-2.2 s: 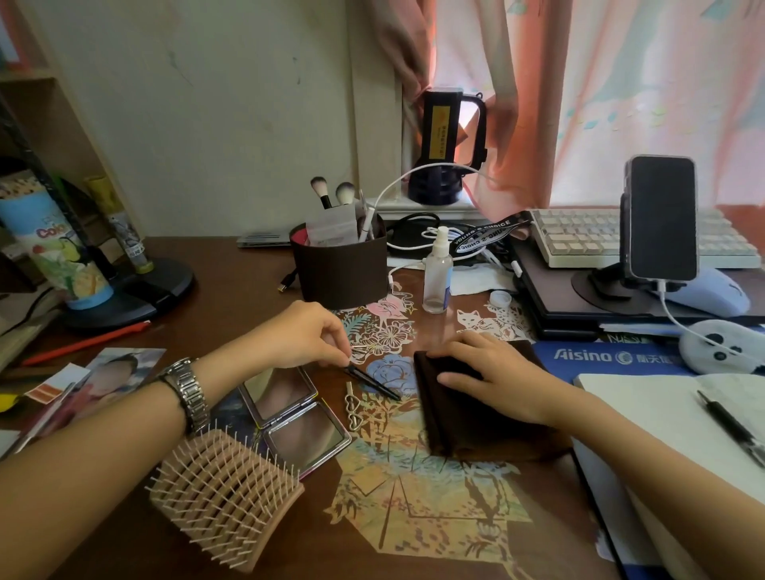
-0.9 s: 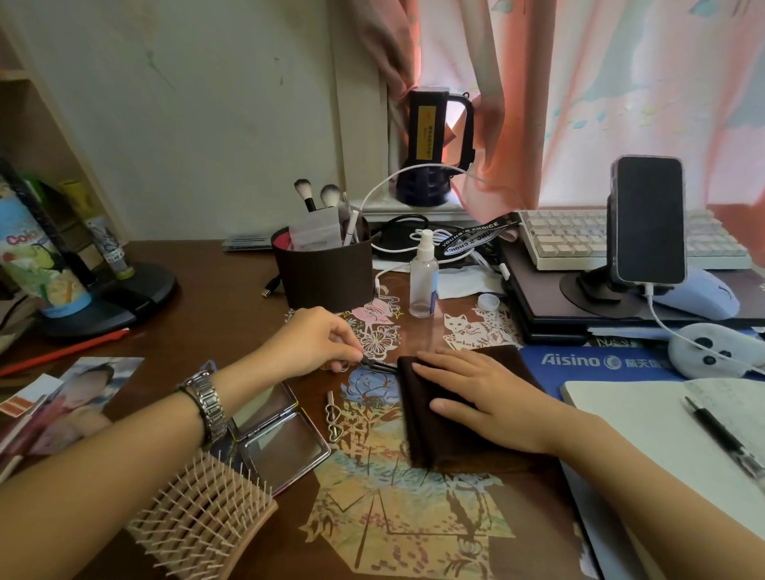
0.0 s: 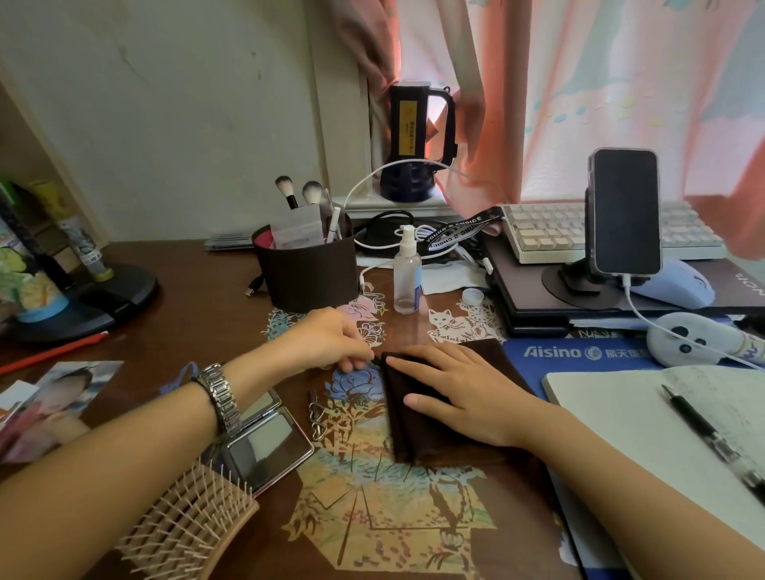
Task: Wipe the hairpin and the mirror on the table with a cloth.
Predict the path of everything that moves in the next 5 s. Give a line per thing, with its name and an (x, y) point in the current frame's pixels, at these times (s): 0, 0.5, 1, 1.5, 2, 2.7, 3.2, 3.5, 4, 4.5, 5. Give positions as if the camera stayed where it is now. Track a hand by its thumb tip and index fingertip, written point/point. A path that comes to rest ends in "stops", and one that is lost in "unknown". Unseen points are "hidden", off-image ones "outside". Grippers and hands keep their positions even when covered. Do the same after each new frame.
black hair clip: (377, 361) (339, 372) (328, 369) (329, 373) (328, 371) (358, 359) (365, 359) (368, 359) (340, 369) (293, 346) (294, 335)
left hand: (375, 353)/(369, 362) (332, 358)/(323, 366) (316, 363)/(312, 363) (320, 365)/(323, 359) (320, 374)/(325, 361) (361, 366)/(361, 354) (382, 368)/(382, 355) (374, 367)/(373, 355) (337, 370)/(337, 358) (300, 344)/(298, 337) (297, 328)/(294, 327)

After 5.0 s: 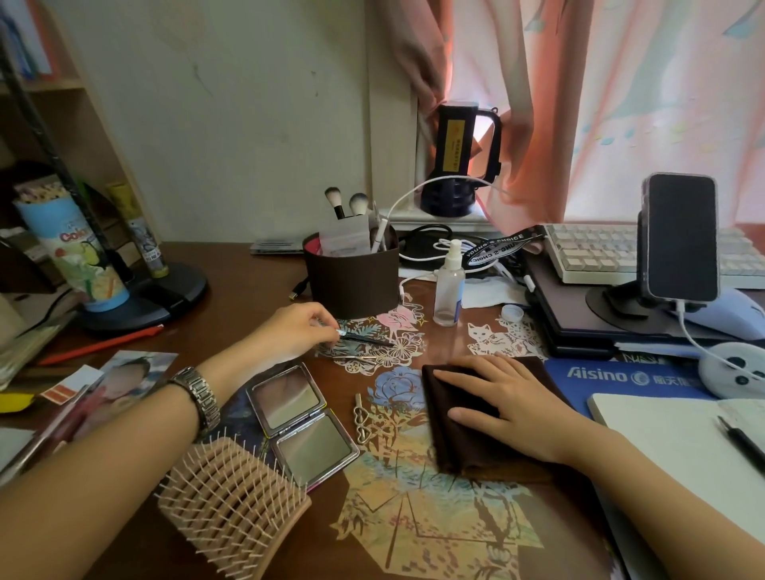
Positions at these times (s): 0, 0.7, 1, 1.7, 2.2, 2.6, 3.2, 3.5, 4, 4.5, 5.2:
black hair clip: (362, 338) (367, 347) (393, 352) stops
silver heart-pattern hairpin: (361, 420) (361, 420) (361, 420) (364, 421) (400, 375) (404, 375) (407, 374) (410, 373) (411, 375) hidden hidden
left hand: (341, 333)/(339, 332) (343, 326)/(338, 337) (347, 323)/(345, 324) (359, 406)/(374, 400) (389, 379)/(390, 372) (388, 378)/(392, 366) (393, 374)/(395, 367) (401, 374)/(403, 365) (402, 371)/(402, 368) (422, 374)/(421, 370) (424, 378)/(426, 371)
right hand: (453, 409)/(431, 367) (453, 408)/(432, 367) (453, 409)/(432, 367) (454, 409)/(433, 367) (452, 409)/(434, 366) (445, 387)/(432, 358) (437, 363)/(431, 358) (445, 372)/(431, 354) (461, 407)/(433, 369) (459, 407)/(432, 367) (452, 406)/(430, 365)

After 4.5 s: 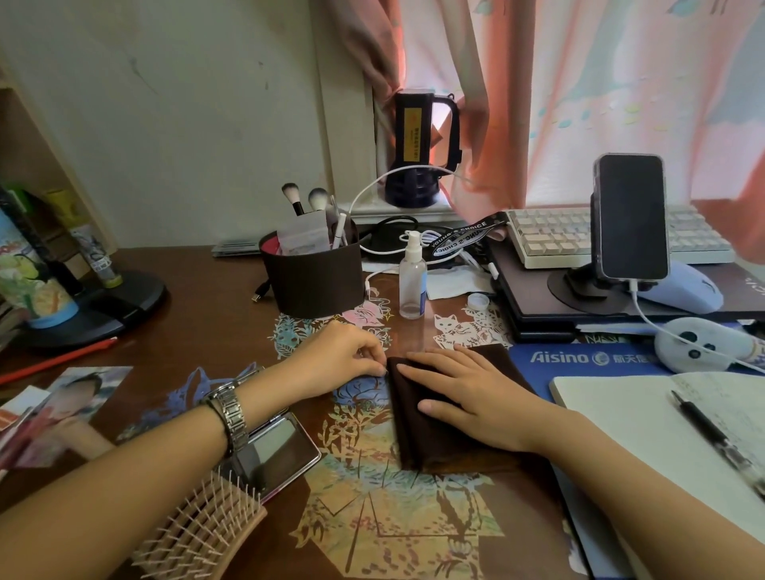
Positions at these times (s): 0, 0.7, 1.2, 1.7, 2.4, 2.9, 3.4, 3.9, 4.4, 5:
silver heart-pattern hairpin: hidden hidden (371, 377) (359, 377) (355, 372) (358, 373) (375, 373) stops
left hand: (387, 370)/(386, 366) (389, 374)/(390, 367) (362, 375)/(363, 369) (346, 374)/(348, 368) (342, 371)/(346, 368) (349, 377)/(350, 371) (374, 375)/(373, 368) (373, 374)/(371, 370) (387, 375)/(388, 369) (369, 377)/(369, 373)
right hand: (421, 401)/(395, 362) (413, 401)/(393, 360) (416, 404)/(394, 363) (410, 373)/(395, 349) (410, 368)/(399, 356) (409, 364)/(393, 359) (414, 362)/(400, 355) (413, 416)/(392, 363) stops

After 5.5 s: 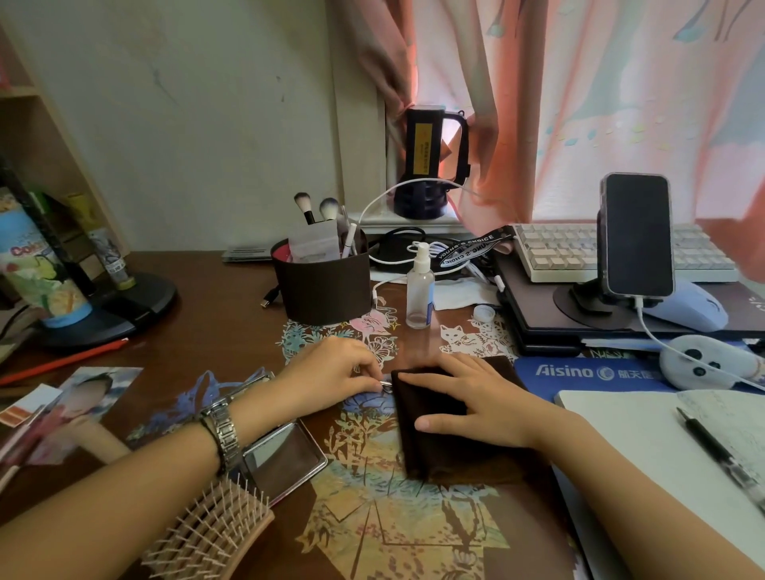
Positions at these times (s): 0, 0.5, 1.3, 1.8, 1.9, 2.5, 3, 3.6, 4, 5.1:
silver heart-pattern hairpin: (385, 384) (351, 387) (344, 394) (319, 370) (314, 364) hidden hidden hidden hidden hidden
pink folding compact mirror: (268, 432) (268, 432) (268, 432) (268, 432) (268, 432) (268, 432) (269, 432) (291, 421) (319, 418) (355, 414)
left hand: (385, 383)/(383, 379) (347, 387)/(350, 379) (330, 398)/(342, 380) (317, 375)/(317, 369) (312, 369)/(313, 363) (255, 353)/(257, 358) (241, 385)/(252, 386) (249, 381)/(261, 377) (274, 378)/(288, 368) (299, 403)/(310, 382)
right hand: (417, 418)/(395, 371) (418, 418)/(396, 373) (415, 419)/(395, 372) (417, 419)/(395, 373) (417, 419)/(395, 373) (417, 420)/(395, 374) (417, 421)/(395, 375) (417, 419)/(395, 375) (417, 419)/(394, 374) (419, 377)/(407, 372)

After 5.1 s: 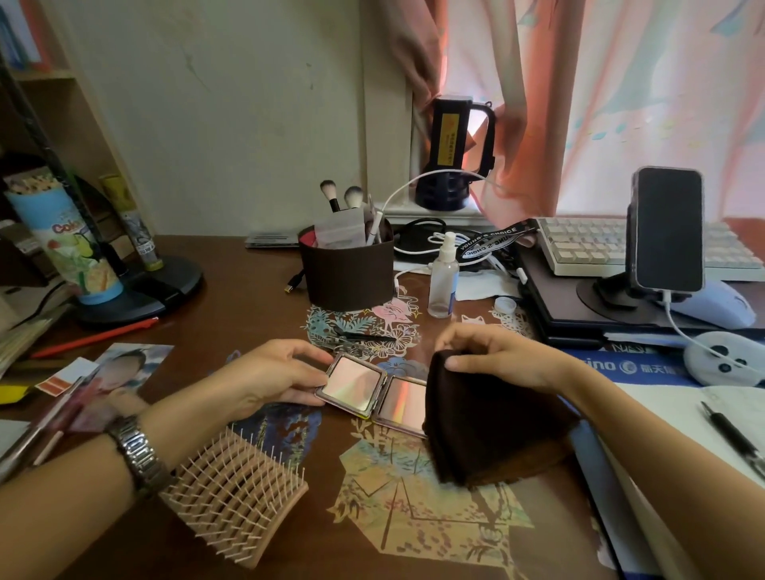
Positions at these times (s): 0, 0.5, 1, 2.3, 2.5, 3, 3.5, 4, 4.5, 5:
pink folding compact mirror: (380, 397) (388, 399) (384, 398) (351, 395) (348, 393) (340, 393) (369, 398) (388, 400) stops
dark brown folded cloth: (495, 419) (483, 419) (464, 436) (432, 428) (425, 434) (418, 423) (451, 426) (488, 417) (484, 415) (487, 406)
left hand: (326, 384)/(336, 364) (329, 390)/(341, 366) (331, 394)/(342, 367) (333, 411)/(351, 361) (334, 411)/(351, 359) (331, 412)/(344, 360) (334, 410)/(352, 360) (334, 411)/(354, 360) (336, 419)/(357, 365) (330, 420)/(344, 368)
right hand: (445, 363)/(434, 357) (440, 402)/(411, 370) (419, 436)/(385, 400) (371, 424)/(351, 383) (362, 432)/(342, 389) (352, 418)/(336, 377) (404, 415)/(380, 374) (446, 401)/(423, 359) (438, 402)/(423, 355) (436, 385)/(432, 339)

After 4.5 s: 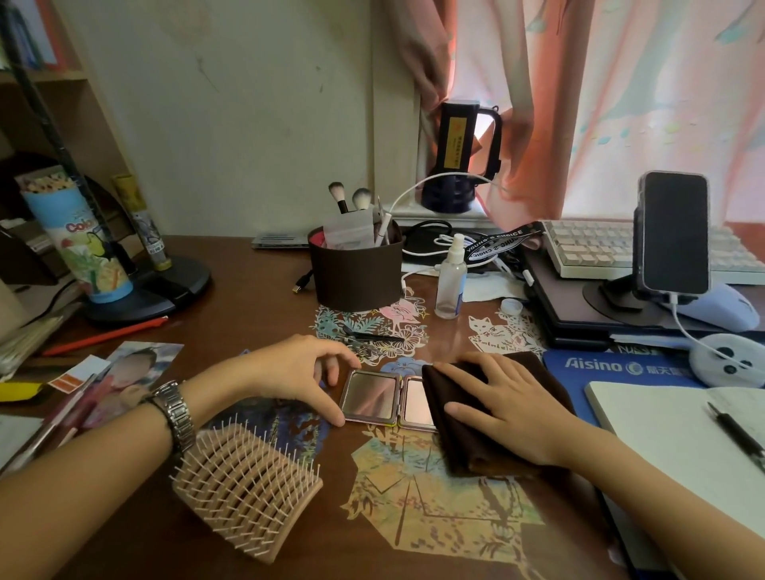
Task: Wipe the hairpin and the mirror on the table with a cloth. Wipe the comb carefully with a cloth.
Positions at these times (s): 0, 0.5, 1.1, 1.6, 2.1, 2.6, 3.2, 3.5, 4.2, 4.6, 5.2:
pink folding compact mirror: (398, 401) (393, 400) (388, 399) (347, 391) (343, 388) (368, 383) (374, 387) (348, 387) (308, 376) (279, 370) (270, 375)
left hand: (347, 417)/(367, 365) (342, 418)/(355, 367) (336, 419)/(349, 365) (294, 411)/(312, 359) (297, 390)/(318, 341) (372, 398)/(394, 325) (380, 415)/(400, 342) (333, 405)/(381, 353) (308, 406)/(306, 348) (287, 369)/(277, 324) (197, 445)/(227, 424)
right hand: (449, 401)/(432, 355) (447, 385)/(441, 339) (453, 389)/(442, 345) (389, 418)/(391, 359) (386, 414)/(386, 363) (386, 416)/(389, 361) (394, 425)/(398, 354) (396, 423)/(395, 355) (393, 424)/(393, 359) (395, 426)/(392, 361) (396, 417)/(395, 363)

